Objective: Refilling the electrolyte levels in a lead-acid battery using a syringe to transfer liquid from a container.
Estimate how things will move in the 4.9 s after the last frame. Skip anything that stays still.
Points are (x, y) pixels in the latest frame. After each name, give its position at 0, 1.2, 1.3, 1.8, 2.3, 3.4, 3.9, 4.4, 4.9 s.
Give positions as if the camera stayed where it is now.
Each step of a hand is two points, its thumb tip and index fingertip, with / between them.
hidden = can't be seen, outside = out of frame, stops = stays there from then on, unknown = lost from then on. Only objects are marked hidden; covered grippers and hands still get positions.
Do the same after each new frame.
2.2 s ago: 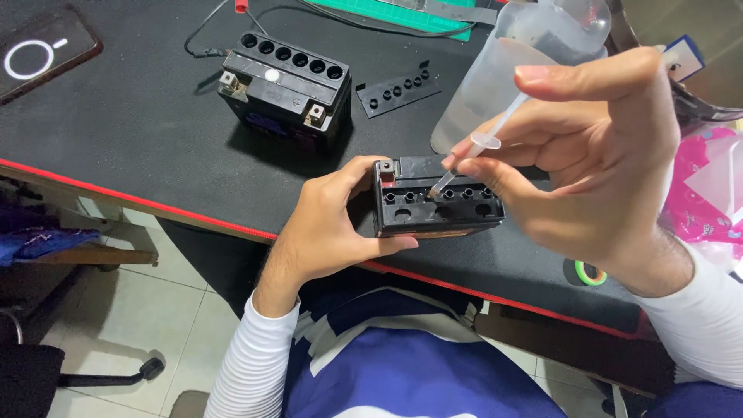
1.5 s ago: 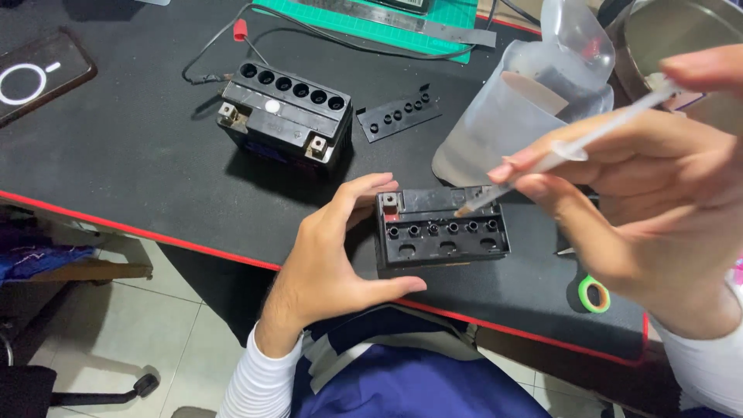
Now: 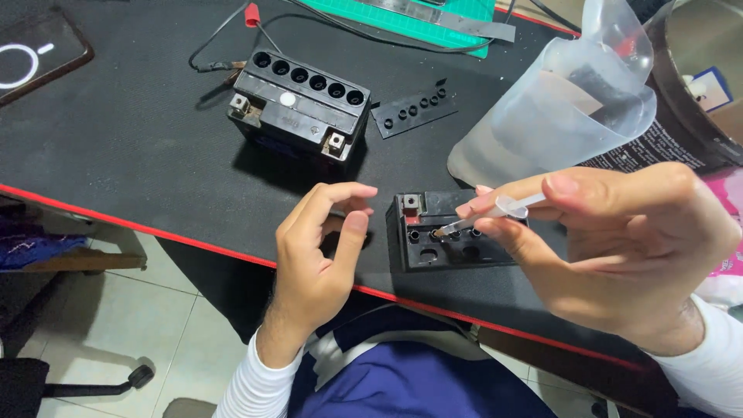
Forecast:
clear plastic syringe: (502, 208) (530, 323) (478, 342) (474, 326) (477, 327) (478, 341) (484, 340) (527, 354) (559, 242)
left hand: (361, 210)/(372, 195) (459, 347)/(433, 309) (453, 365)/(466, 350) (414, 380)/(451, 365) (426, 369)/(452, 367) outside unknown
right hand: (481, 224)/(574, 195) (554, 366)/(527, 324) (517, 404)/(485, 350) (493, 362)/(479, 324) (505, 368)/(484, 325) (486, 348)/(506, 342) (474, 327)/(519, 352) (555, 365)/(514, 314) (523, 231)/(522, 236)

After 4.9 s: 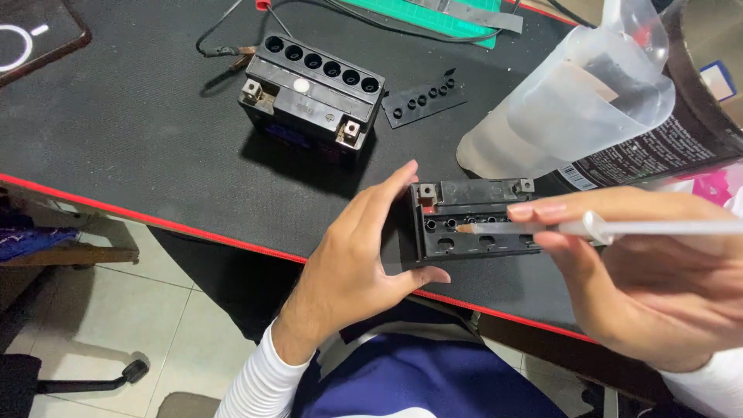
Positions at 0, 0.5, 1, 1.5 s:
clear plastic syringe: (586, 228) (565, 213) (526, 207) (512, 219)
left hand: (451, 283)/(411, 167) (443, 270)/(412, 172) stops
right hand: (550, 217)/(548, 221) (523, 203)/(528, 220) (501, 210)/(602, 171) (502, 210)/(508, 221)

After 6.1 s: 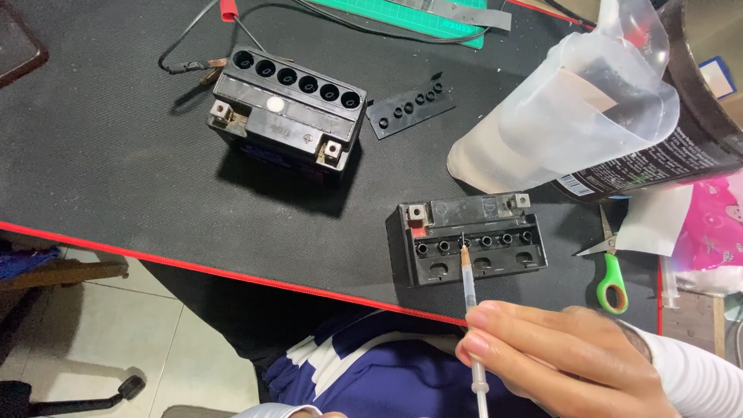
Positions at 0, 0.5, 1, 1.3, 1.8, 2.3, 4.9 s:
clear plastic syringe: (476, 354) (469, 365) (633, 342) (674, 265) (625, 245) (615, 245) (531, 361)
right hand: (526, 380)/(481, 338) (518, 386)/(476, 341) (585, 329)/(594, 312) (633, 248)/(623, 253) (593, 238)/(733, 246) (608, 234)/(657, 262) (527, 373)/(526, 333)

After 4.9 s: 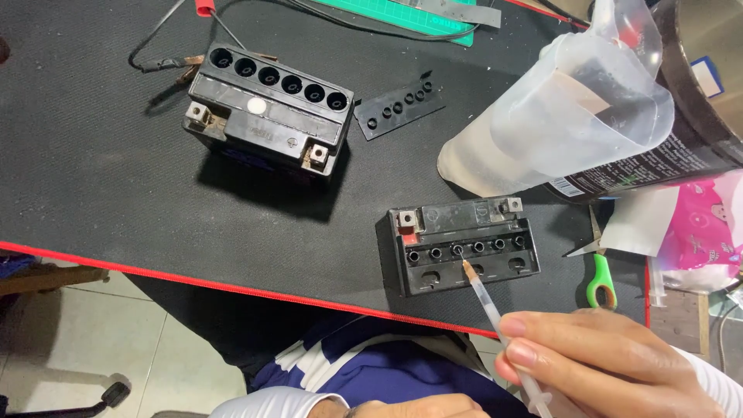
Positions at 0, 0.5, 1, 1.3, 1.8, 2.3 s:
clear plastic syringe: (522, 372) (520, 372) (535, 372) (626, 338) (571, 276) (558, 272)
right hand: (518, 384)/(517, 344) (504, 375)/(511, 338) (517, 370)/(523, 332) (577, 323)/(586, 309) (542, 261)/(538, 257) (543, 262)/(627, 273)

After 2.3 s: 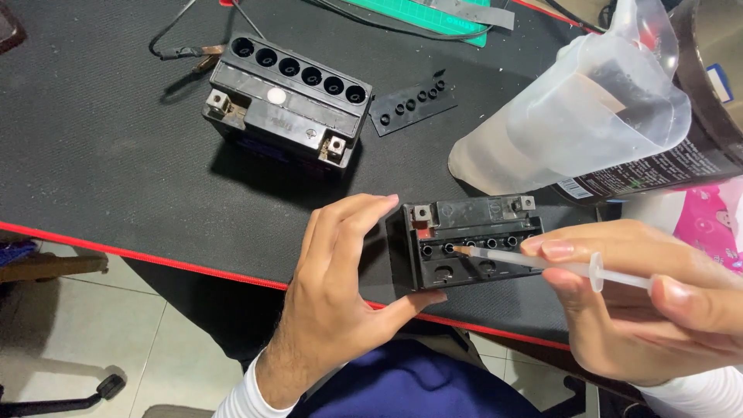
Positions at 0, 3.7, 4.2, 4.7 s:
clear plastic syringe: (580, 269) (483, 343) (477, 355) (586, 364)
right hand: (563, 261)/(654, 270) (508, 371)/(491, 358) (492, 372)/(485, 345) (556, 354)/(566, 328)

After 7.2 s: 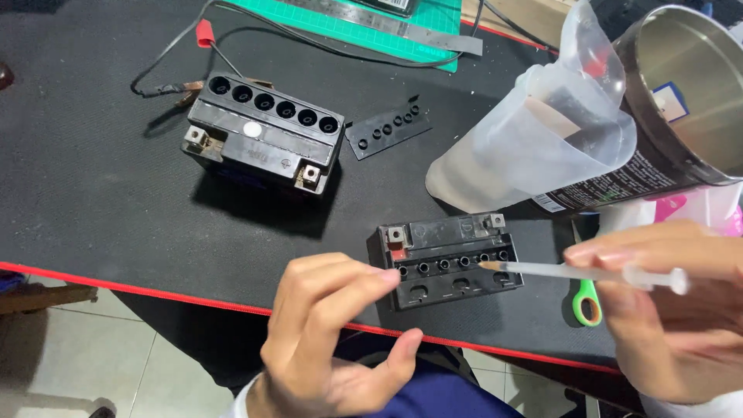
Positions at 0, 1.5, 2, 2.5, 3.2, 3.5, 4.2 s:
clear plastic syringe: (604, 274) (542, 203) (550, 201) (554, 198) (601, 196) (591, 200) (604, 191)
left hand: (418, 326)/(387, 279) (501, 161)/(495, 114) (505, 157)/(496, 110) (502, 154)/(492, 108) (500, 151)/(490, 106) (495, 150)/(485, 106) (501, 137)/(488, 94)

